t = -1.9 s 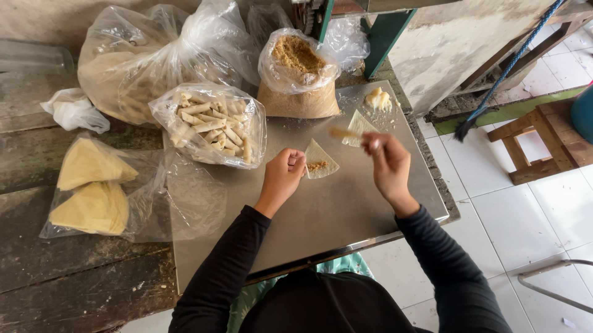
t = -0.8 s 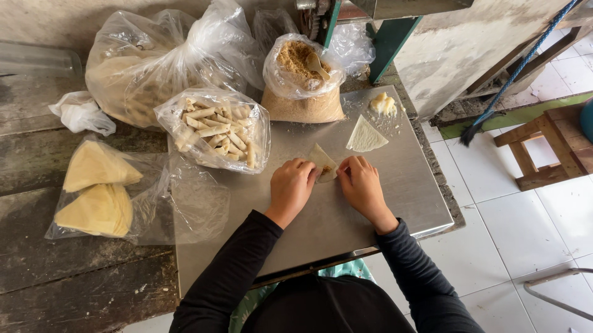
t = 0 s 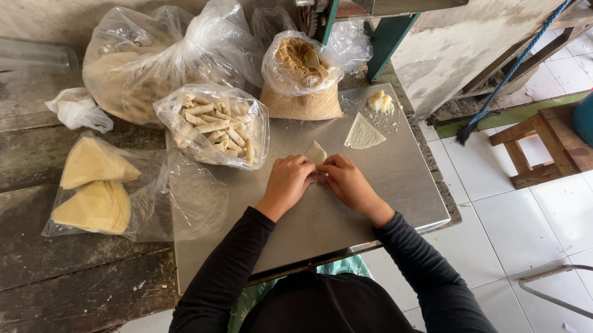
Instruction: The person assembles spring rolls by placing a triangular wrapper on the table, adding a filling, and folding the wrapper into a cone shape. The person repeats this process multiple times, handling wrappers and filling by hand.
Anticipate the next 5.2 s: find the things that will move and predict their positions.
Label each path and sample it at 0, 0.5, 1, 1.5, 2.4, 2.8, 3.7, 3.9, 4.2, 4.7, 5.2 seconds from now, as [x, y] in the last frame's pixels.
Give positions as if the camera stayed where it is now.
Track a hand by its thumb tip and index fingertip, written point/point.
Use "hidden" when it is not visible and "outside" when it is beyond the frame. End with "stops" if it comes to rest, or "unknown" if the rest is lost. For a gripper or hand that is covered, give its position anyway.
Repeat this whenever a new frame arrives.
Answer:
spring roll wrapper with filling: [317, 157] [316, 155] [317, 157] [316, 157] [316, 162] [319, 166] [320, 149] [320, 149] [323, 139] hidden hidden
spring roll wrapper with filling: [363, 134] [363, 134] [363, 134] [363, 134] [363, 134] [363, 134] [361, 135] [361, 135] [359, 129] [316, 164] [318, 171]
left hand: [314, 177]/[314, 171] [318, 167]/[312, 167] [317, 163]/[311, 164] [314, 163]/[305, 160] [313, 160]/[310, 160] [313, 167]/[308, 163] [319, 155]/[313, 146] [318, 149]/[314, 146] [313, 148]/[308, 146] [256, 136]/[241, 129] [307, 181]/[297, 173]
right hand: [321, 180]/[317, 168] [320, 166]/[320, 163] [322, 163]/[323, 159] [321, 160]/[326, 159] [323, 159]/[322, 154] [325, 164]/[329, 159] [349, 153]/[356, 139] [354, 152]/[360, 140] [360, 136]/[361, 134] [323, 164]/[321, 160] [320, 73]/[325, 66]

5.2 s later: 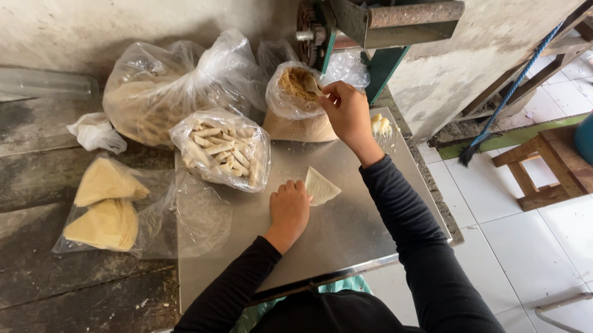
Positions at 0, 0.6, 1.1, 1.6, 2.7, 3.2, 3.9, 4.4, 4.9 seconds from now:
small plastic spoon: [313, 87] [314, 79] [342, 98] [331, 185] [310, 92] stops
left hand: [310, 198]/[301, 190] [309, 192]/[302, 183] [304, 193]/[301, 182] [305, 190]/[301, 180] [309, 191]/[306, 182] [314, 189]/[309, 186] [312, 200]/[313, 191] [311, 185]/[305, 183] [311, 187]/[309, 188]
right hand: [320, 98]/[326, 91] [326, 68]/[322, 70] [372, 90]/[363, 94] [349, 185]/[344, 182] [332, 108]/[337, 88] [337, 189]/[341, 187] [323, 198]/[316, 190] [319, 186]/[320, 185] [321, 188]/[322, 186]

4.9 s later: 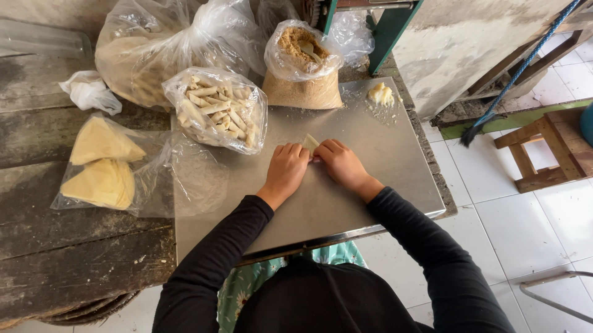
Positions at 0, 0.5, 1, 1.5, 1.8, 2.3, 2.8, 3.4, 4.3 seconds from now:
spring roll wrapper with filling: [310, 149] [310, 158] [311, 154] [313, 156] [312, 152] [276, 121] hidden hidden hidden
open clear bag of finished spring rolls: [217, 109] [217, 109] [217, 109] [217, 109] [217, 109] [217, 109] [211, 89] [209, 136] [210, 82]
left hand: [306, 158]/[305, 158] [309, 157]/[303, 157] [307, 154]/[301, 152] [305, 153]/[297, 149] [303, 133]/[297, 129] [217, 134]/[177, 122] [164, 60]/[164, 57] [221, 187]/[148, 148] [156, 65]/[146, 60]
right hand: [316, 159]/[317, 156] [316, 160]/[318, 152] [314, 156]/[317, 149] [317, 152]/[322, 142] [315, 130]/[321, 128] [275, 122]/[275, 111] [254, 33]/[250, 41] [243, 126]/[257, 92] [234, 5]/[234, 7]

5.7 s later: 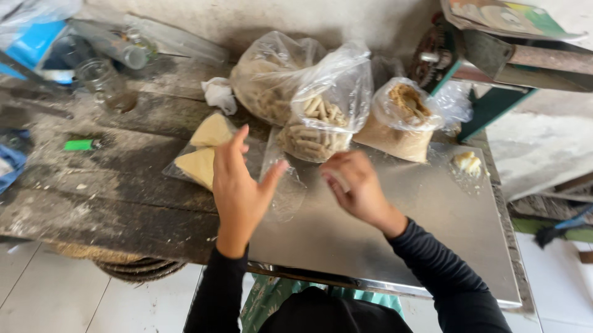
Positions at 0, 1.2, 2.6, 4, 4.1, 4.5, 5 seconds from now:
flat clear bag of triangular wrappers: [206, 154] [222, 152] [225, 156] stops
small stack of triangular wrappers: hidden [207, 161] [292, 210] [394, 178] [392, 174] [391, 170] [385, 177]
left hand: [287, 164]/[251, 132] [194, 172]/[184, 166] [201, 169]/[184, 163] [360, 154]/[400, 170] [357, 151]/[399, 168] [381, 181]/[399, 167] [382, 179]/[390, 172]
right hand: [324, 181]/[323, 168] [218, 171]/[206, 159] [291, 206]/[291, 202] [393, 197]/[393, 176] [392, 196]/[392, 176] [395, 185]/[395, 176] [393, 182]/[393, 177]

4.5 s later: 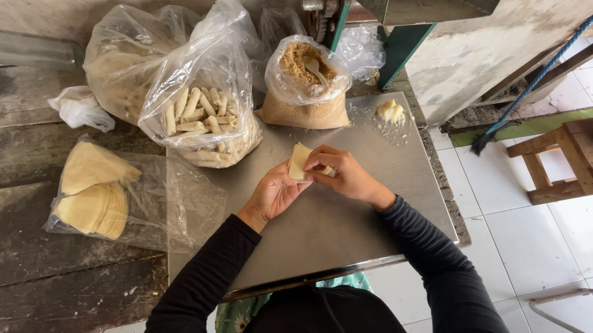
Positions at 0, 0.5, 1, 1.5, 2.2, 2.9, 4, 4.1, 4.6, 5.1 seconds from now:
small stack of triangular wrappers: [304, 163] [304, 167] [315, 172] [315, 172] [312, 169] [321, 174] [320, 174] [321, 174] [320, 175] [317, 168]
single triangular wrapper: hidden [309, 162] [372, 115] [363, 120] [357, 123] stops
left hand: [295, 178]/[313, 155] [301, 170]/[310, 158] [304, 172]/[314, 161] [304, 172]/[314, 161] [311, 189]/[319, 163] [310, 182]/[320, 165] [310, 183]/[319, 165] [310, 183]/[319, 165] [310, 183]/[319, 165] [294, 160]/[326, 164]
right hand: [311, 178]/[309, 168] [312, 172]/[311, 166] [376, 128]/[370, 123] [363, 143]/[357, 133] [321, 182]/[317, 178] [379, 137]/[366, 129] [371, 152]/[359, 142] [372, 152]/[358, 142] [370, 152]/[356, 141] [327, 186]/[323, 178]

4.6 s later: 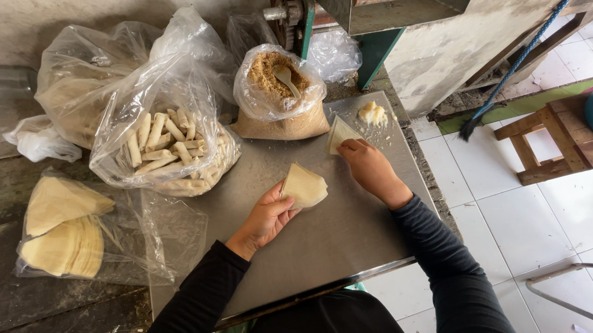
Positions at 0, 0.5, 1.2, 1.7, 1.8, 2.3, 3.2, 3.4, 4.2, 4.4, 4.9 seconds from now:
left hand: [292, 198]/[301, 176] [272, 176]/[308, 176] [295, 193]/[304, 179] [295, 193]/[304, 178] [295, 193]/[304, 178] [283, 183]/[305, 176] [295, 192]/[302, 177] [295, 191]/[301, 177] [295, 192]/[302, 177] [294, 192]/[301, 176] [306, 199]/[309, 173]
right hand: [354, 158]/[338, 148] [310, 201]/[305, 192] [357, 141]/[349, 136] [354, 155]/[346, 151] [353, 157]/[346, 152] [309, 201]/[306, 192] [359, 153]/[349, 150] [355, 157]/[348, 154] [336, 163]/[332, 160] [348, 157]/[346, 149] [314, 196]/[310, 188]

